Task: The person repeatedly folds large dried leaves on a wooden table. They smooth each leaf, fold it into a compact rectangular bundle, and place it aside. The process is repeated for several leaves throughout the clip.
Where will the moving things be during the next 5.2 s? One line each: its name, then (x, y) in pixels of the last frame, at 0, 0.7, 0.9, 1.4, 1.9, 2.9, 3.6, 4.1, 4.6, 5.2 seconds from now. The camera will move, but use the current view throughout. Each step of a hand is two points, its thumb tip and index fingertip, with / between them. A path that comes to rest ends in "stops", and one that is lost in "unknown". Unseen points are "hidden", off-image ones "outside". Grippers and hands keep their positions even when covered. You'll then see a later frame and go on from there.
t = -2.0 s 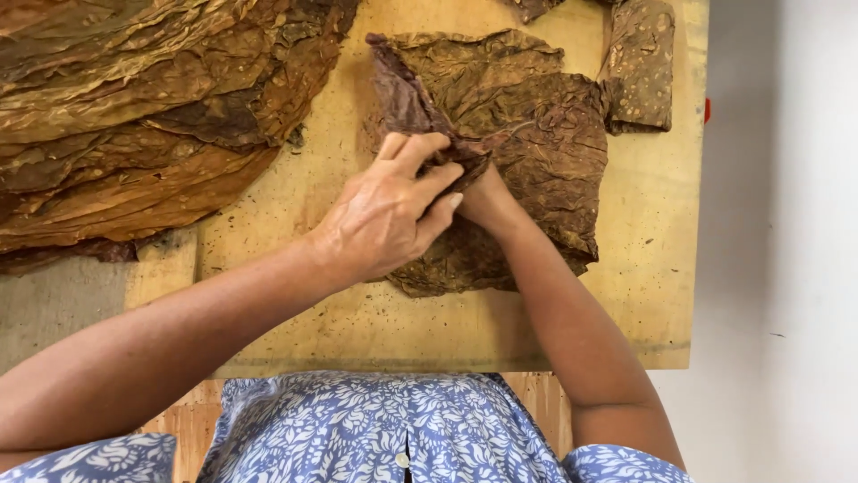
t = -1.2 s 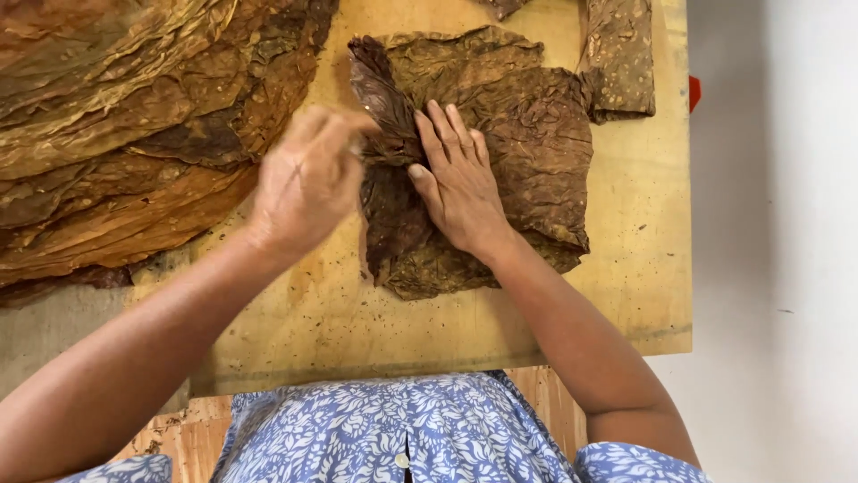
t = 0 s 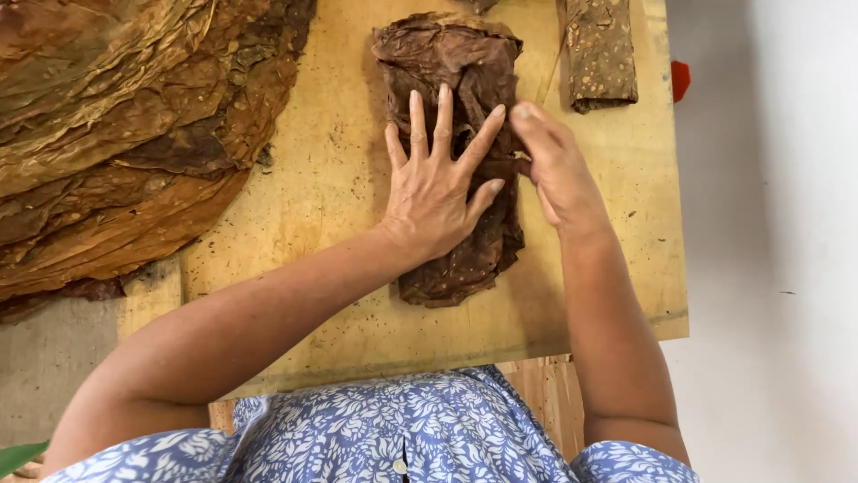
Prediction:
dark brown dried tobacco leaf: (449, 158) (444, 153) (445, 154) (447, 155) (452, 155) (452, 130) (454, 126) (448, 128) (443, 112) (443, 90)
left hand: (504, 178)/(496, 109) (494, 191)/(486, 117) (494, 192)/(488, 124) (492, 210)/(479, 136) (468, 285)/(491, 239) (437, 188)/(409, 224) (409, 172)/(413, 171) (431, 248)/(453, 164) (424, 226)/(439, 130) (419, 120)/(418, 112)
right hand: (512, 107)/(507, 94) (490, 43)/(491, 49) (500, 27)/(487, 17) (431, 81)/(408, 44) (427, 84)/(409, 45) (533, 131)/(499, 128) (485, 169)/(481, 154) (473, 175)/(479, 146) (472, 176)/(458, 152) (501, 82)/(490, 77)

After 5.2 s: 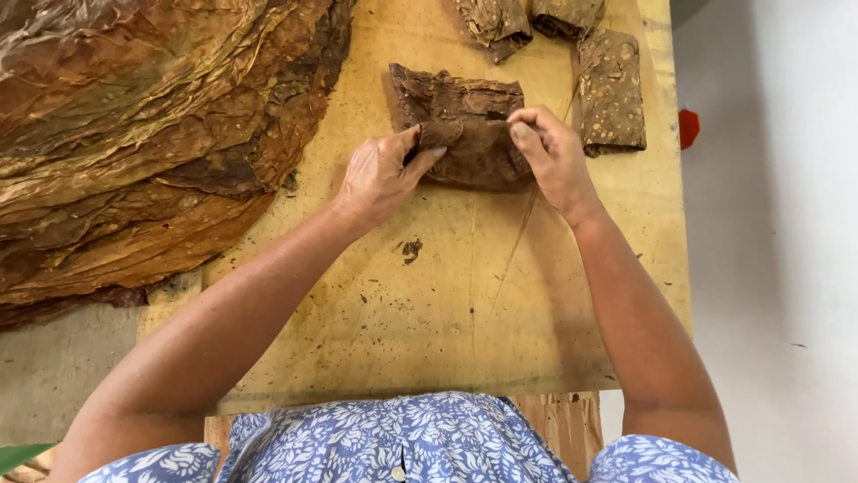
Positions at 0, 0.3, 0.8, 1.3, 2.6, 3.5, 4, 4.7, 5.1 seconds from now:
dark brown dried tobacco leaf: (460, 131) (461, 151) (461, 160) (471, 181) (469, 175) (463, 134) (467, 112) (454, 114) (449, 118)
left hand: (436, 157)/(436, 150) (434, 220)/(451, 167) (440, 216)/(403, 172) (441, 260)/(429, 227) (438, 233)/(438, 221) (443, 227)/(457, 140) (445, 85)/(413, 93) (445, 102)/(430, 64) (441, 98)/(426, 46)
right hand: (514, 127)/(504, 122) (485, 228)/(484, 181) (511, 195)/(515, 155) (488, 259)/(498, 232) (478, 228)/(459, 212) (480, 190)/(463, 156) (512, 70)/(511, 69) (467, 103)/(457, 65) (464, 143)/(460, 97)

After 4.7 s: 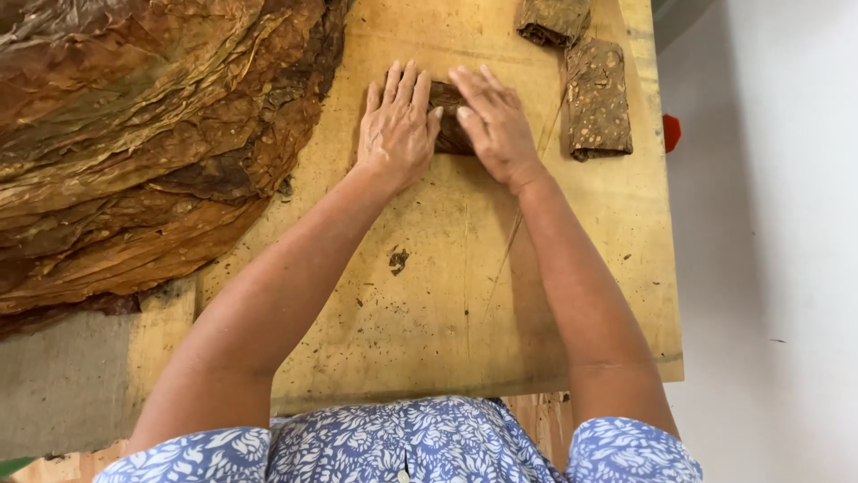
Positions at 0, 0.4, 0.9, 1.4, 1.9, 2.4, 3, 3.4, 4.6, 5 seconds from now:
dark brown dried tobacco leaf: (449, 118) (441, 124) (437, 113) (472, 8) outside (496, 10) stops
large golden-brown dried tobacco leaf: (134, 78) (134, 78) (134, 78) (134, 78) (134, 78) (134, 78) (134, 78) (102, 86) (115, 70) (112, 82)
left hand: (440, 107)/(425, 70) (436, 103)/(421, 52) (400, 81)/(389, 44) (403, 85)/(395, 51) (408, 91)/(401, 58) (406, 87)/(401, 60) (251, 36)/(221, 26) (245, 32)/(234, 38) outside (257, 57)/(233, 46)
right hand: (462, 108)/(452, 71) (459, 147)/(455, 102) (440, 179)/(452, 113) (456, 54)/(478, 10) outside (457, 39)/(498, 2) (445, 69)/(474, 38) (444, 69)/(472, 42) (412, 58)/(445, 14) (337, 17)/outside

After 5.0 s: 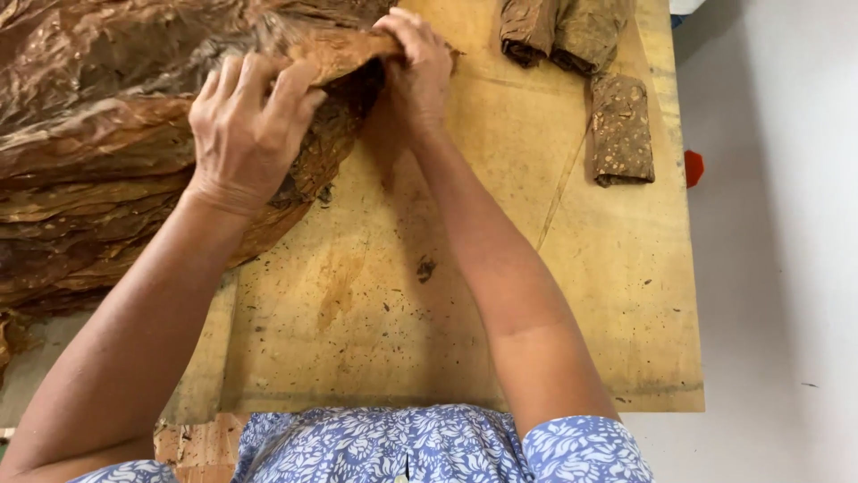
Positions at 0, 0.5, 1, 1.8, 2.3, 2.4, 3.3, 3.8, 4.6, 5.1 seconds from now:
large golden-brown dried tobacco leaf: (201, 94) (305, 97) (434, 167) (407, 204) (378, 203) (376, 201) (402, 214) (399, 210) (399, 214) (426, 217)
left hand: (320, 79)/(301, 69) (147, 149)/(158, 107) (265, 89)/(262, 128) (512, 152)/(515, 169) (456, 192)/(436, 172) (453, 186)/(454, 170) (255, 193)/(227, 158) (219, 187)/(211, 156) (199, 202)/(199, 186) (254, 168)/(240, 148)
right hand: (384, 48)/(377, 23) (530, 46)/(519, 12) (674, 115)/(691, 89) (563, 148)/(565, 155) (540, 96)/(525, 99) (557, 113)/(541, 116) (510, 176)/(518, 154) (446, 201)/(464, 202) (432, 191)/(459, 202) (392, 198)/(410, 203)

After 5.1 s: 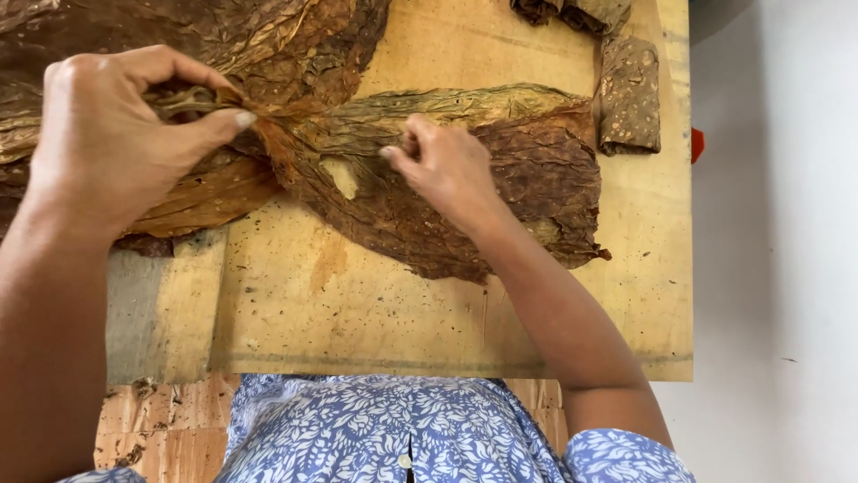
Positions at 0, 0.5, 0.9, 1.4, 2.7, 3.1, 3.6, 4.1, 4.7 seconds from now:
large golden-brown dried tobacco leaf: (422, 177) (463, 180) (478, 181) (473, 178) (475, 186) (478, 187) (480, 190) (483, 180) (481, 190)
left hand: (239, 113)/(222, 90) (427, 146)/(421, 129) (470, 114)/(422, 159) (363, 110)/(368, 76) (405, 120)/(410, 69) (409, 121)/(410, 64) (372, 157)/(381, 84) (462, 153)/(446, 75) (488, 196)/(485, 150)
right hand: (387, 158)/(406, 164) (388, 166)/(395, 165) (398, 135)/(398, 146) (415, 148)/(449, 138) (442, 164)/(440, 154) (403, 195)/(418, 141) (420, 183)/(436, 137) (466, 173)/(468, 137) (498, 162)/(490, 139)

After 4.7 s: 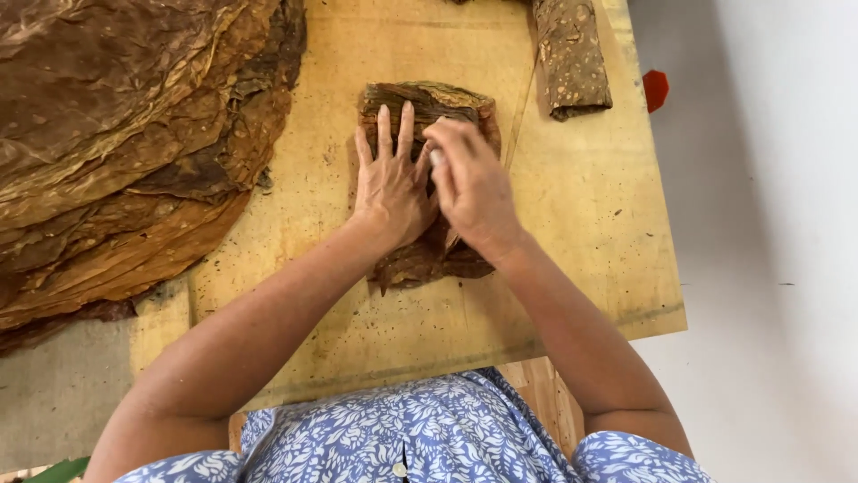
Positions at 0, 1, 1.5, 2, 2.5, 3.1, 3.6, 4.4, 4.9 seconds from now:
large golden-brown dried tobacco leaf: (429, 184) (427, 156) (427, 149) (425, 149) (425, 146) (432, 140) (427, 135) (413, 119) (403, 98)
left hand: (439, 188)/(428, 143) (391, 185)/(396, 204) (389, 157)/(387, 165) (383, 152)/(393, 160) (381, 223)/(402, 123) (400, 185)/(383, 80) (407, 183)/(388, 100) (400, 159)/(390, 133) (401, 87)/(367, 81)
right hand: (435, 154)/(422, 133) (445, 176)/(435, 136) (507, 177)/(455, 148) (444, 188)/(459, 154) (460, 163)/(453, 159) (461, 161)/(456, 148) (411, 219)/(403, 151) (441, 138)/(422, 124) (415, 91)/(413, 54)

